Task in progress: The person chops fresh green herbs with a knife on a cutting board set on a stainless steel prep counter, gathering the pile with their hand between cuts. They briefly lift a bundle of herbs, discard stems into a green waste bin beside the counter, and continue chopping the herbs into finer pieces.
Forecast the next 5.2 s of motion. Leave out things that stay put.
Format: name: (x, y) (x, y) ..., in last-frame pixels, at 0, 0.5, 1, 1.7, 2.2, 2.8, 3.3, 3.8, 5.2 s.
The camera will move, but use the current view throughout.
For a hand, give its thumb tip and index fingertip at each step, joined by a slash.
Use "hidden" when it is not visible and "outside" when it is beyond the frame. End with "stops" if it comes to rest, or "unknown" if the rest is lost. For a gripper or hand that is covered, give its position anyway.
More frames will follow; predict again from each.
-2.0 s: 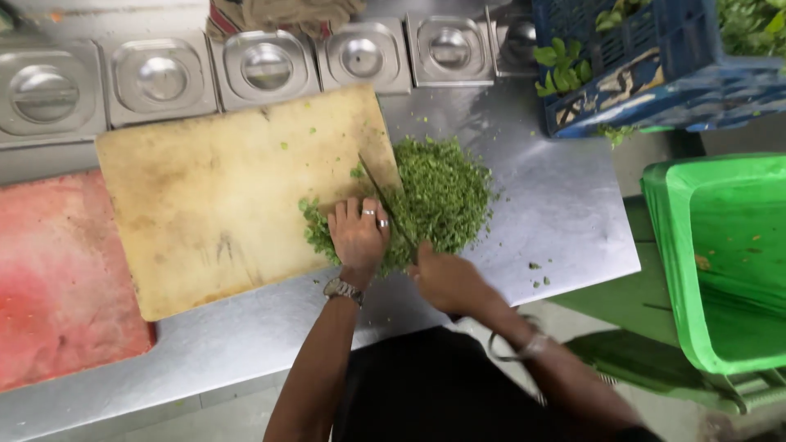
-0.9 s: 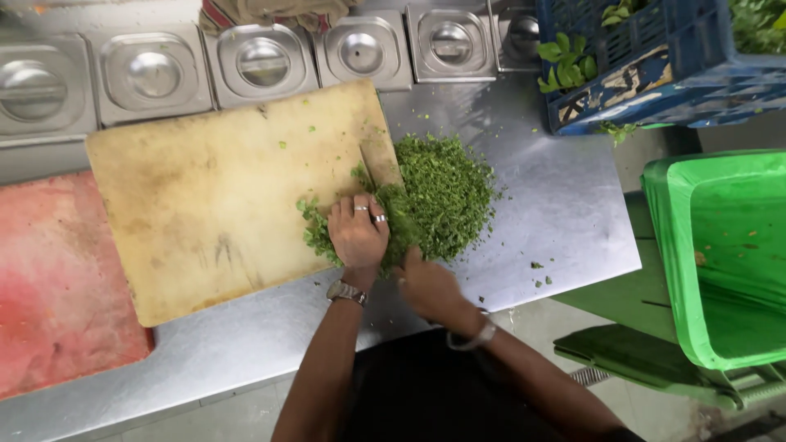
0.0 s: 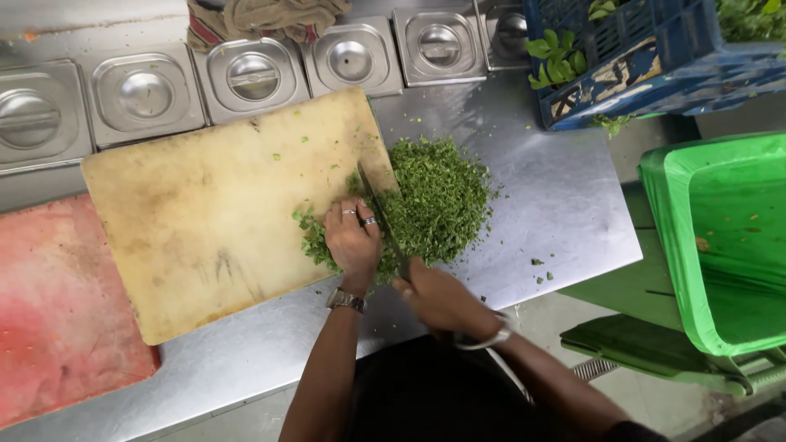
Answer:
dark-handled chef's knife: (395, 246) (379, 240) (461, 219) (494, 219) (494, 219) (494, 219) (494, 219) (461, 243) (401, 245)
bunch of leafy green herbs: (340, 233) (338, 235) (337, 203) (337, 215) (334, 215) (331, 215) (340, 210) (344, 230) (345, 222)
pile of chopped green herbs: (436, 199) (436, 199) (442, 189) (440, 197) (454, 177) (456, 191) stops
left hand: (361, 205)/(358, 204) (358, 204)/(356, 202) (363, 175)/(360, 169) (362, 186)/(359, 182) (360, 188)/(357, 185) (359, 201)/(347, 183) (347, 188)/(343, 184) (363, 209)/(358, 202) (363, 208)/(362, 200)
right hand: (397, 282)/(412, 281) (383, 286)/(402, 266) (463, 245)/(466, 245) (374, 292)/(364, 285) (435, 235)/(437, 225) (367, 210)/(357, 188) (499, 255)/(521, 234) (472, 266)/(475, 258) (419, 279)/(430, 263)

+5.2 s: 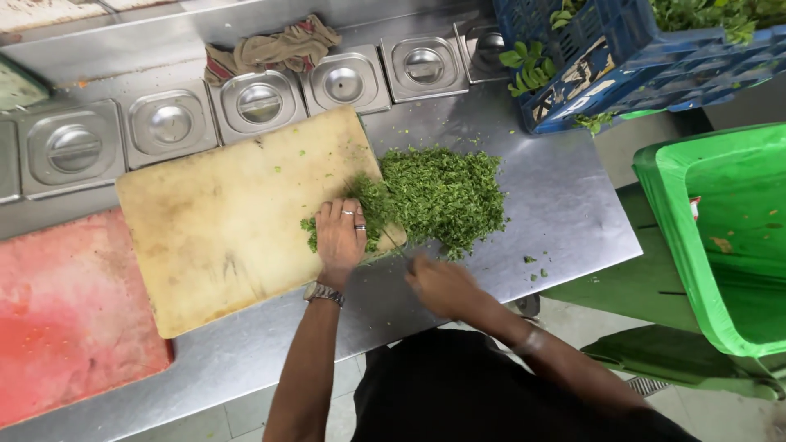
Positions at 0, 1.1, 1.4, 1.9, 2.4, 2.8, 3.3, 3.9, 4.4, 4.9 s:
dark-handled chef's knife: (398, 248) (389, 257) (390, 264) (376, 244) (396, 240) (465, 238) (466, 216) (466, 216) (462, 234) (397, 243)
bunch of leafy green herbs: (343, 226) (336, 227) (335, 226) (335, 227) (338, 222) (345, 227) (349, 233) (344, 223) (358, 225) (363, 235)
left hand: (359, 213)/(358, 205) (358, 214)/(354, 201) (356, 214)/(351, 200) (355, 213)/(350, 199) (355, 203)/(350, 196) (363, 205)/(359, 200) (351, 209)/(349, 210) (345, 207)/(340, 205) (356, 208)/(353, 206) (365, 217)/(360, 213)
right hand: (414, 279)/(426, 264) (395, 282)/(413, 275) (393, 287)/(409, 279) (380, 281)/(393, 271) (393, 274)/(410, 268) (465, 264)/(477, 253) (376, 252)/(369, 209) (416, 210)/(420, 200) (465, 262)/(473, 239) (405, 276)/(419, 271)

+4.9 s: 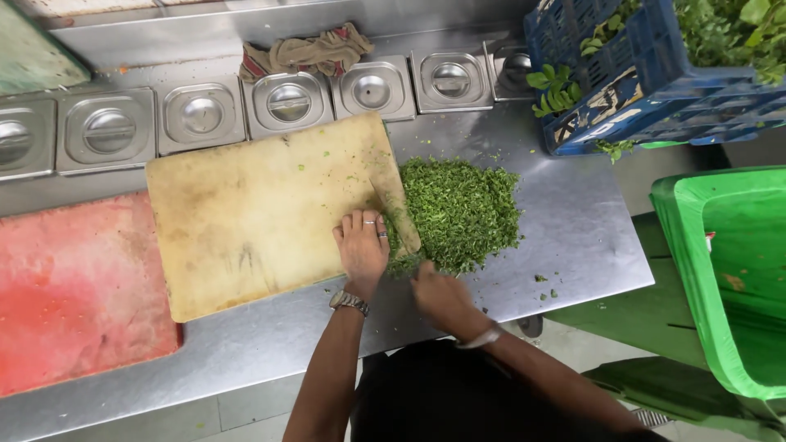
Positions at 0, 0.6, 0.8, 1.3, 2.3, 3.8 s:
dark-handled chef's knife: (409, 248) (401, 243) (409, 261) (406, 260) (390, 246) (509, 235)
right hand: (414, 281)/(428, 278) (407, 280)/(423, 272) (408, 288)/(425, 284) (406, 283)/(424, 280) (393, 286)/(407, 279) (385, 269)/(377, 214)

